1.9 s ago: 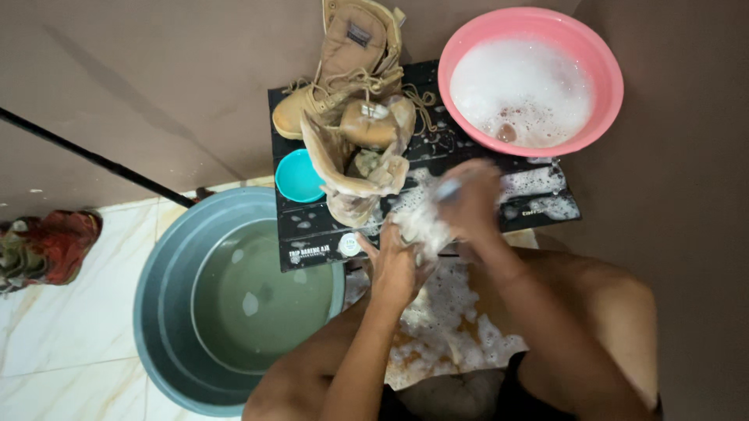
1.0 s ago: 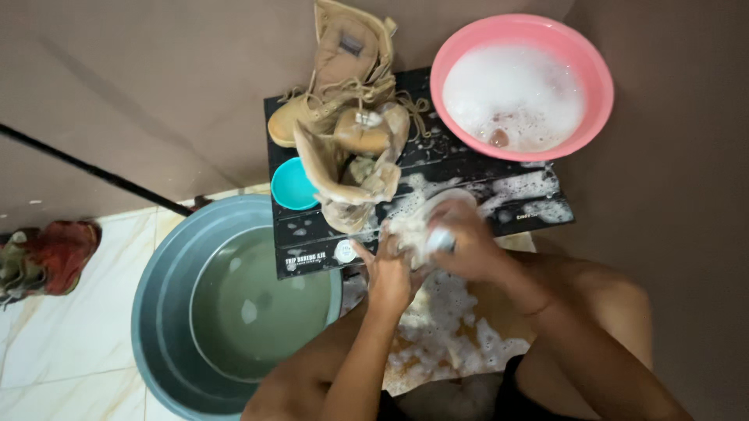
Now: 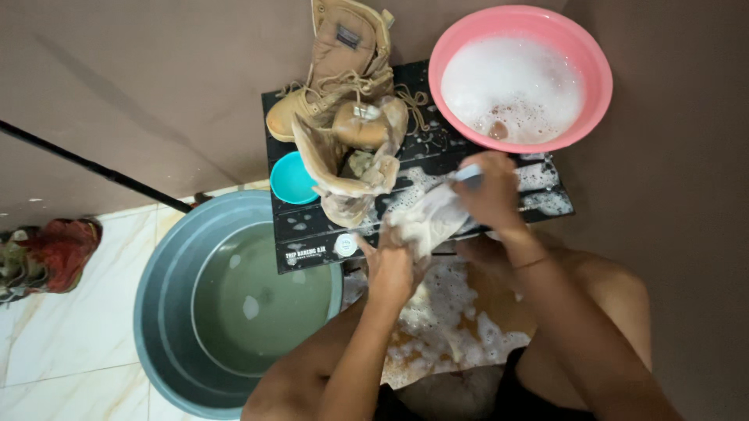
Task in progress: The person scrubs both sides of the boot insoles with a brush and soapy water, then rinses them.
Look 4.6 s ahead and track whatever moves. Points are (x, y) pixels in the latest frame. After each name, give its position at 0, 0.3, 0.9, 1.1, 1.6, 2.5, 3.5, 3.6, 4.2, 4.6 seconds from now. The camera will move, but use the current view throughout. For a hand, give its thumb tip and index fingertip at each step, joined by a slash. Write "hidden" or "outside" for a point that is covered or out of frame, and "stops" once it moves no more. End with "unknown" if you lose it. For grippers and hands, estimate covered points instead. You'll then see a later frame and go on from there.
beige boot insole: (428, 219) (438, 231) (423, 219) (421, 224) (427, 221) (423, 214) (423, 215) (422, 213) (422, 210) (411, 210)
pale blue scrub brush: (467, 175) (503, 185) (509, 112) (465, 186) (460, 173) (449, 222) (446, 192) (459, 181) (459, 191) (427, 203)
left hand: (430, 260)/(417, 245) (413, 260)/(409, 250) (424, 241)/(417, 223) (427, 260)/(427, 241) (426, 261)/(428, 254) (418, 257)/(411, 252) (418, 264)/(410, 252) (411, 267)/(411, 248) (413, 260)/(407, 244) (416, 258)/(407, 251)
right hand: (447, 185)/(462, 169) (492, 189)/(503, 172) (492, 137)/(505, 115) (455, 200)/(454, 176) (446, 182)/(458, 166) (435, 243)/(441, 219) (432, 208)/(440, 190) (447, 193)/(458, 177) (442, 211)/(453, 190) (416, 219)/(419, 198)

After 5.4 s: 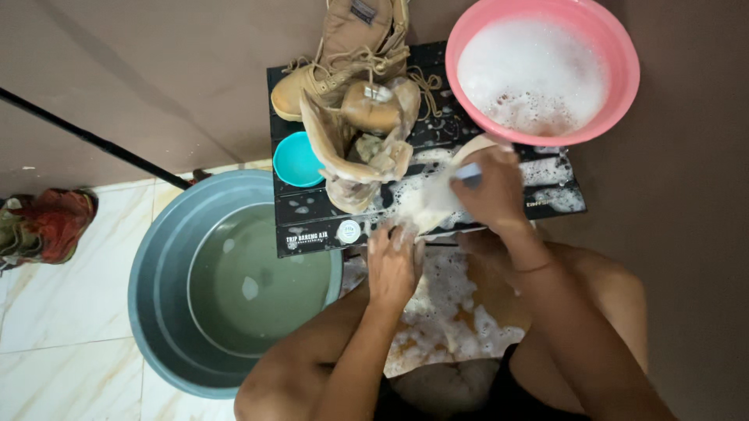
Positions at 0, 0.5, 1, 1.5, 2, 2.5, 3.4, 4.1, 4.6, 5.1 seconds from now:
beige boot insole: (431, 196) (452, 184) (459, 180) (448, 196) (415, 157) (362, 132) (360, 122) stops
pale blue scrub brush: (466, 174) (425, 228) (402, 211) (511, 199) (475, 193) (473, 192) (484, 176) (501, 170) stops
loose tan bootlace: (429, 91) (429, 91) (429, 91) (429, 91) (429, 91) (429, 91) (429, 91) (431, 117) (439, 165) (446, 208)
left hand: (423, 239)/(416, 232) (411, 239)/(389, 218) (414, 244)/(384, 207) (419, 239)/(420, 229) (375, 221)/(369, 221) (312, 185)/(295, 183) (417, 230)/(411, 215) (420, 233)/(401, 189) (426, 208)/(414, 156) (426, 187)/(430, 153)
right hand: (454, 184)/(465, 168) (415, 240)/(418, 225) (399, 228)/(401, 205) (501, 206)/(511, 193) (467, 197)/(476, 183) (460, 195)/(473, 181) (474, 179)/(476, 158) (414, 140)/(418, 139) (429, 199)/(434, 197) (475, 241)/(465, 247)

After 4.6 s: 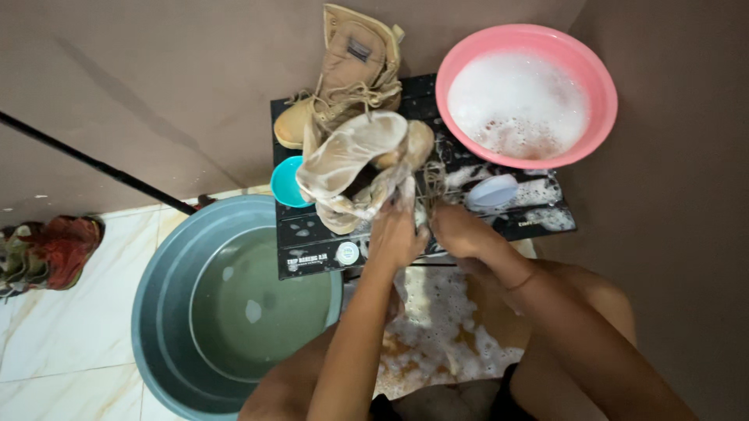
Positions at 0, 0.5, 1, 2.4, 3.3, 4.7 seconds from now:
loose tan bootlace: (433, 187) (440, 229) (471, 219) (392, 231) (494, 161) (406, 242)
left hand: (422, 228)/(409, 180) (421, 208)/(425, 177) (474, 213)/(486, 211) (401, 227)/(405, 232) (464, 261)/(437, 210) (414, 242)/(416, 230)
right hand: (425, 220)/(430, 217) (469, 260)/(459, 265) (438, 221)/(438, 198) (470, 232)/(465, 176) (514, 155)/(505, 180) (416, 256)/(409, 248)

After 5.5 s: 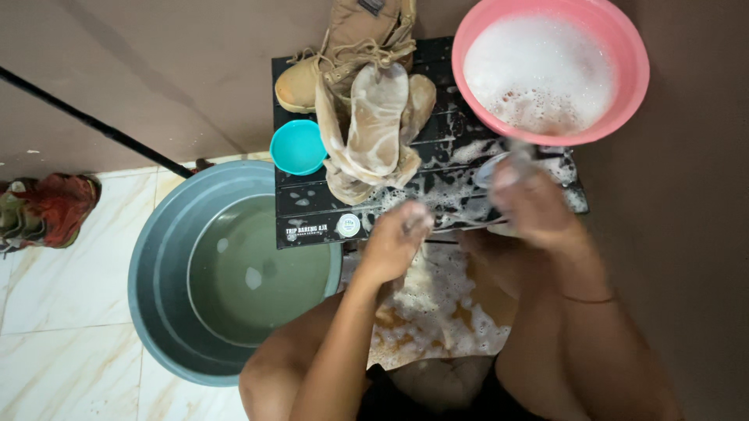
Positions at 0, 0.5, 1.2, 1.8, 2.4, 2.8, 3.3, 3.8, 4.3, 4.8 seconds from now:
pale blue scrub brush: (491, 171) (491, 171) (491, 171) (491, 171) (491, 171) (491, 171) (490, 160) (540, 62) (491, 81) (440, 168)
loose tan bootlace: (468, 213) (416, 213) (488, 194) (404, 208) (394, 213) (423, 206) (414, 190) (419, 190) (428, 195) (402, 209)
left hand: (433, 226)/(432, 221) (417, 218)/(421, 204) (453, 255)/(458, 239) (424, 212)/(409, 198) (383, 205)/(371, 207) (411, 219)/(411, 210) (415, 226)/(415, 210) (381, 219)/(404, 208) (430, 225)/(426, 226) (419, 219)/(415, 221)
right hand: (489, 176)/(496, 194) (417, 224)/(425, 218) (476, 176)/(482, 200) (417, 227)/(414, 203) (416, 218)/(410, 192) (444, 186)/(435, 181) (499, 186)/(476, 158) (516, 110)/(532, 63) (472, 152)/(477, 108) (437, 197)/(419, 171)

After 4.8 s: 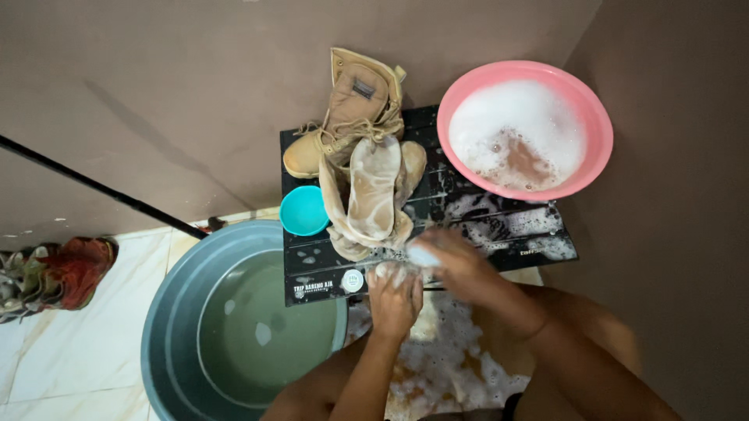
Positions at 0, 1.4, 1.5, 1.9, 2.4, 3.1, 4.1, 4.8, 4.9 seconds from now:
pale blue scrub brush: (424, 254) (443, 222) (437, 225) (415, 252) (434, 217) (419, 239) (424, 254) (448, 234) (438, 236)
loose tan bootlace: (404, 264) (424, 252) (422, 253) (402, 267) (421, 251) (406, 259) (411, 257) (428, 249) (424, 250)
right hand: (435, 253)/(417, 230) (438, 242)/(445, 211) (443, 244)/(443, 216) (420, 262)/(421, 244) (426, 240)/(440, 211) (412, 256)/(420, 233) (432, 258)/(436, 243) (441, 246)/(448, 234) (434, 248)/(442, 233)

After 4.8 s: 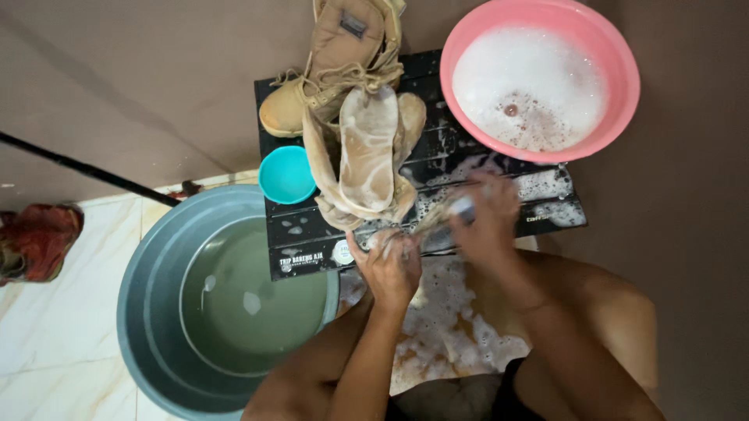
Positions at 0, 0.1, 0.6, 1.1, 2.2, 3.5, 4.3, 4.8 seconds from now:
pale blue scrub brush: (462, 208) (452, 211) (472, 195) (449, 209) (435, 190) (435, 233) (447, 214) (465, 195)
loose tan bootlace: (429, 220) (425, 220) (433, 213) (427, 215) (419, 223) (410, 234) (418, 224) (429, 217)
right hand: (444, 216)/(451, 202) (436, 218)/(445, 201) (451, 209)/(460, 190) (433, 214)/(441, 195) (422, 209)/(426, 180) (420, 236)/(428, 213) (432, 222)/(441, 189) (443, 208)/(457, 182)

